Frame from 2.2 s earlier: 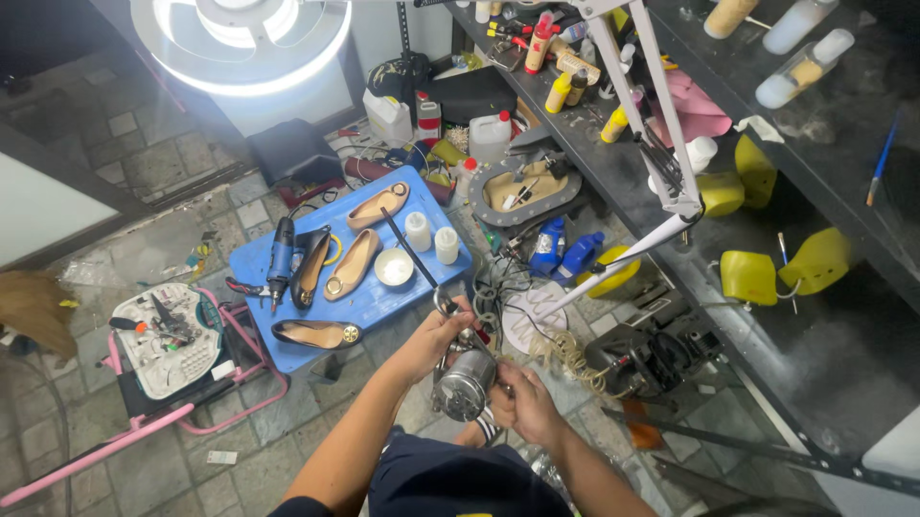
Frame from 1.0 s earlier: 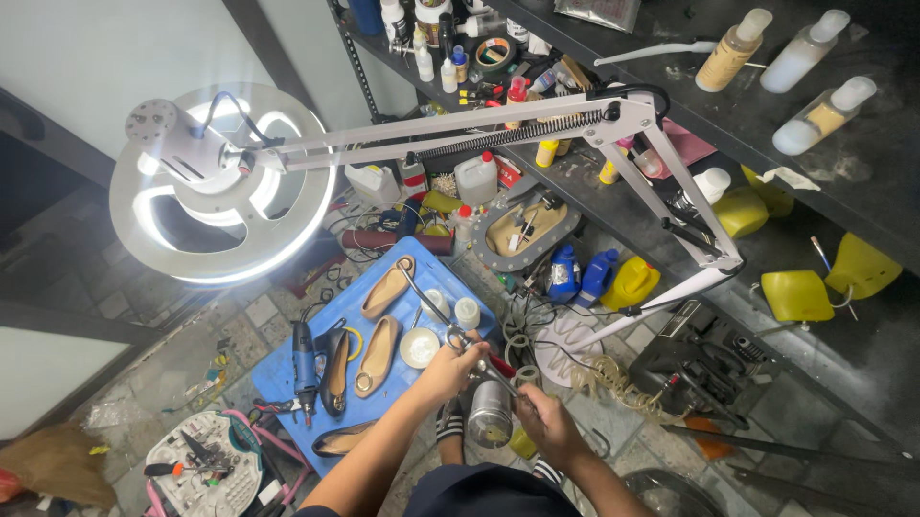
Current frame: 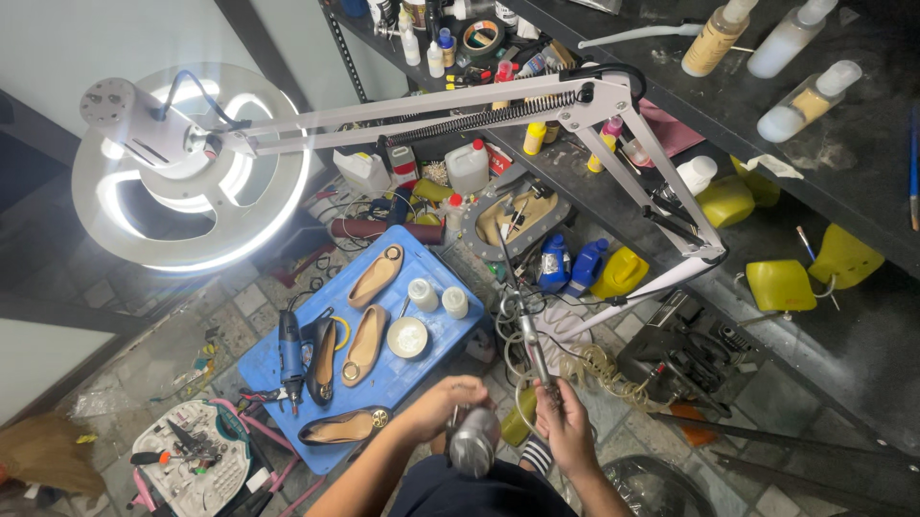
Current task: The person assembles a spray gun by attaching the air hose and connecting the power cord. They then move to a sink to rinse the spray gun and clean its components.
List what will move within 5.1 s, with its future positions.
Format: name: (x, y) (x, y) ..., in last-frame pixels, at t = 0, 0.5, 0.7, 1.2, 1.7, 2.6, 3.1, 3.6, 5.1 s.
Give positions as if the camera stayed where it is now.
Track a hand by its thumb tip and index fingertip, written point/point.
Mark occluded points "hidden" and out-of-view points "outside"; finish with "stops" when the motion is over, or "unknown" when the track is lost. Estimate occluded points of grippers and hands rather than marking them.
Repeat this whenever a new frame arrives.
silver spray gun with metal cup: (471, 438) (478, 450) (475, 446) (497, 435) (464, 406) (528, 389) (475, 388) (495, 399) (550, 432)
air blow gun with red trigger and long nozzle: (520, 313) (494, 361) (495, 351) (503, 342) (523, 300) (548, 309) (510, 299) (477, 322) (578, 365)
translucent coiled air hose with metal coupler: (582, 366) (597, 374) (594, 374) (597, 369) (602, 370) (600, 370) (598, 372) (592, 371) (639, 370)
left hand: (483, 392)/(484, 399) (478, 425)/(488, 430) (465, 423)/(482, 430) (499, 415)/(509, 399) (472, 372)/(479, 357) (511, 353)/(517, 362) (501, 322)/(508, 301) (499, 315)/(509, 329) (588, 362)/(585, 367)
right hand: (541, 392)/(531, 385) (497, 472)/(507, 422) (499, 469)/(500, 423) (504, 448)/(511, 417) (551, 382)/(545, 351) (523, 380)/(532, 358) (545, 372)/(547, 348) (525, 389)/(531, 376) (587, 420)/(582, 415)

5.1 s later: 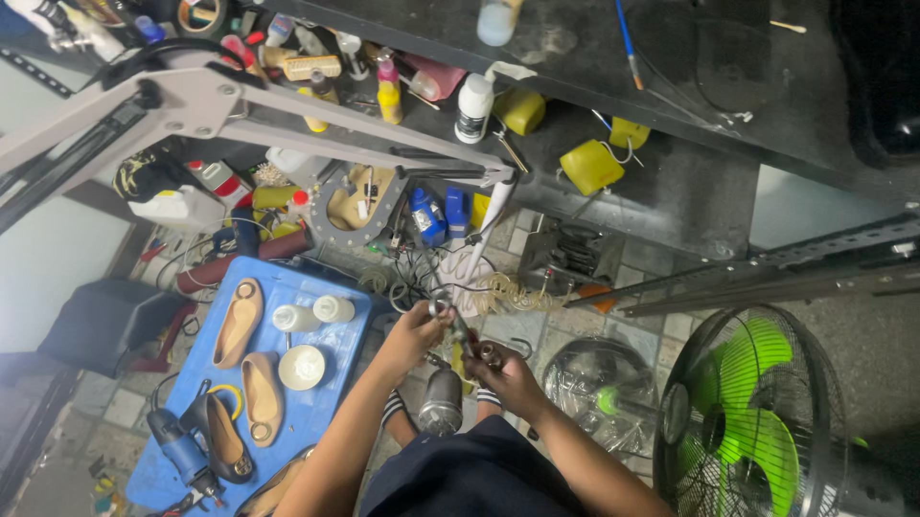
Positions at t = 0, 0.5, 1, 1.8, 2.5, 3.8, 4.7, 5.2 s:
silver spray gun with metal cup: (443, 395) (418, 405) (386, 398) (410, 391) (510, 427) outside outside (407, 442)
air blow gun with red trigger and long nozzle: (447, 316) (627, 224) (637, 199) (624, 208) (624, 208) (624, 208) (624, 208) hidden
translucent coiled air hose with metal coupler: (496, 294) (519, 297) (525, 293) (481, 324) (530, 389) outside (526, 378) (472, 331)
left hand: (448, 313)/(450, 317) (433, 374)/(434, 385) (394, 379)/(400, 384) (400, 359)/(405, 311) (522, 387)/(506, 381) outside outside (399, 408)/(398, 405)
right hand: (470, 365)/(466, 361) (610, 247)/(613, 249) (602, 220)/(613, 219) (639, 351)/(632, 324) outside outside (550, 381)/(562, 380) (480, 331)/(478, 325)

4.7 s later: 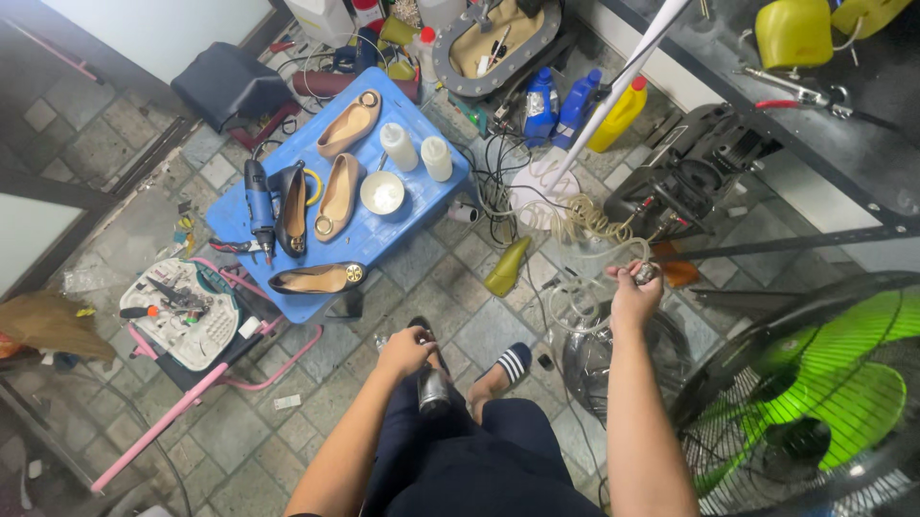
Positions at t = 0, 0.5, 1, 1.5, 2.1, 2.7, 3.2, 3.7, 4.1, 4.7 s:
silver spray gun with metal cup: (433, 381) (446, 284) (472, 232) (456, 240) (439, 234) (443, 240) (443, 266) (438, 273) (437, 277) (444, 283)
translucent coiled air hose with metal coupler: (597, 251) (556, 199) (529, 199) (536, 209) (543, 206) (542, 200) (539, 204) (537, 214) (529, 215) (528, 216)
left hand: (433, 347)/(429, 340) (451, 251)/(450, 251) (473, 205)/(455, 191) (462, 211)/(452, 198) (448, 200)/(442, 191) (459, 207)/(446, 191) (453, 238)/(444, 240) (448, 247)/(434, 247) (445, 248)/(434, 244) (459, 253)/(449, 256)
right hand: (620, 264)/(635, 265) (564, 203)/(565, 194) (509, 202)/(509, 195) (471, 175)/(470, 167) (481, 177)/(473, 166) (449, 155)/(447, 149) (458, 152)/(457, 140) (444, 190)/(443, 193) (418, 230)/(412, 225) (441, 224)/(444, 203)

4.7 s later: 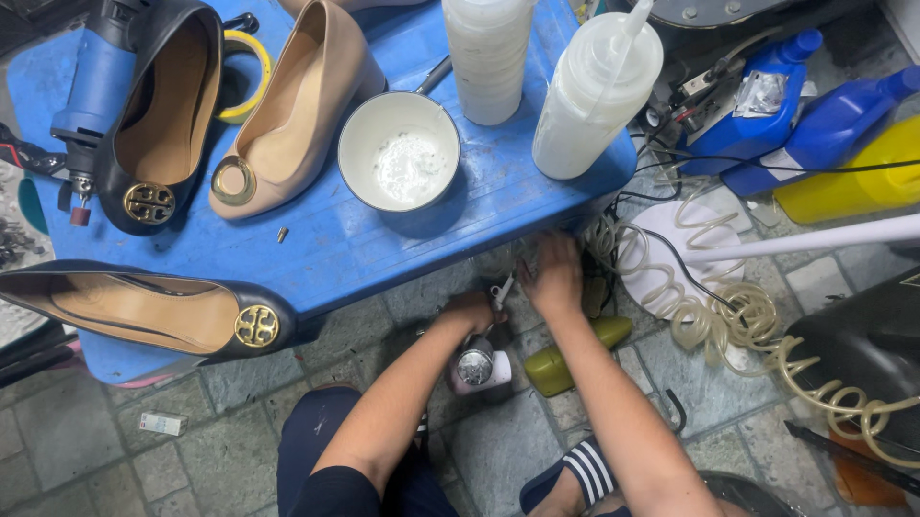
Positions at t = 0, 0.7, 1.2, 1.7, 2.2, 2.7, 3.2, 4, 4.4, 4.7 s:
silver spray gun with metal cup: (471, 359) (462, 355) (487, 321) (484, 327) (481, 327) (488, 329) (481, 315) (460, 325) (459, 329) (437, 331)
translucent coiled air hose with metal coupler: (712, 319) (706, 320) (703, 313) (541, 308) (531, 282) (536, 284) (567, 288) (560, 286) (554, 282) (562, 269)
small white and pink device with stem: (496, 372) (496, 372) (531, 322) (520, 299) (510, 278) (511, 276) (517, 272) (507, 303) stops
left hand: (517, 316)/(497, 311) (512, 311)/(487, 301) (522, 259)/(523, 257) (530, 298)/(526, 237) (529, 301)/(532, 240) (541, 285)/(526, 243) (512, 267)/(518, 258) (507, 284)/(527, 262) (499, 291)/(528, 269) (474, 296)/(476, 280)
right hand: (509, 256)/(533, 220) (509, 228)/(516, 224) (502, 459)/(487, 448) (549, 388)/(540, 357) (509, 305)/(513, 257) (530, 305)/(525, 284) (537, 294)/(561, 295) (502, 324)/(511, 300) (475, 317)/(489, 260) (512, 277)/(508, 277)

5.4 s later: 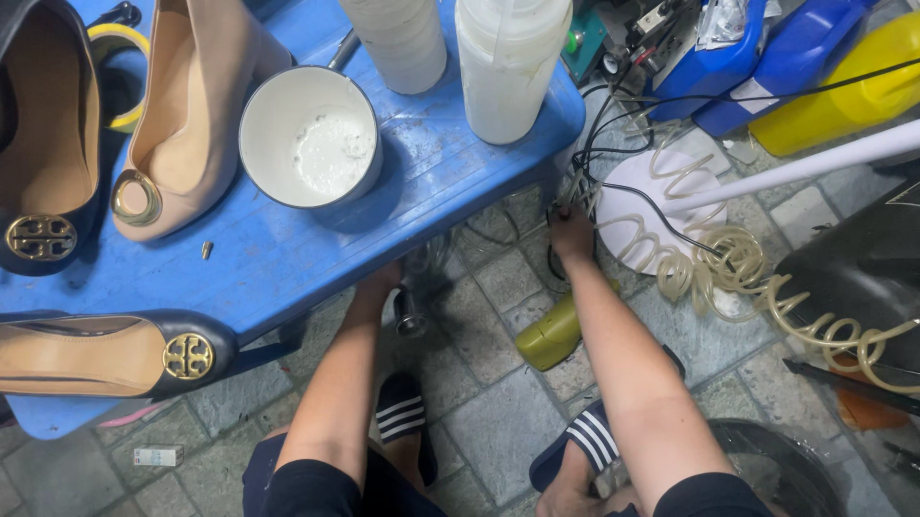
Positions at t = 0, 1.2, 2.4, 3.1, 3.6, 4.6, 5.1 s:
silver spray gun with metal cup: (407, 306) (499, 303) hidden hidden hidden hidden hidden
translucent coiled air hose with metal coupler: (632, 237) (726, 217) outside hidden hidden hidden hidden
left hand: (413, 247)/(403, 236) (540, 238)/(540, 248) unknown
right hand: (543, 190)/(552, 190) (791, 185)/(726, 184) outside unknown

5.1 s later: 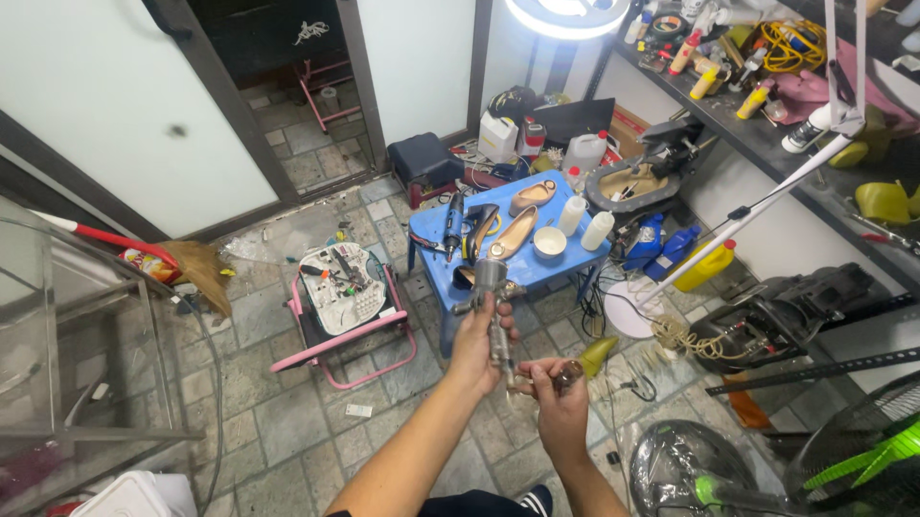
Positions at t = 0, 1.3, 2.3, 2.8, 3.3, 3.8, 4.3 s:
silver spray gun with metal cup: (492, 299) (486, 285) (501, 289) (525, 299) (517, 319) (474, 334) (515, 379)
translucent coiled air hose with metal coupler: (618, 371) (635, 371) (636, 364) (607, 392) (605, 386) (583, 415) (600, 443)
left hand: (489, 294)/(500, 301) (515, 295)/(509, 296) (534, 310)/(523, 305) (552, 319)/(544, 316) (532, 329)/(536, 325) (491, 350)/(491, 335) (530, 404)/(528, 378)
right hand: (541, 371)/(547, 375) (528, 386)/(528, 388) (539, 391)/(520, 402) (539, 395)/(524, 414) (545, 412)/(525, 420) (544, 490)/(542, 453) (564, 497)/(563, 490)

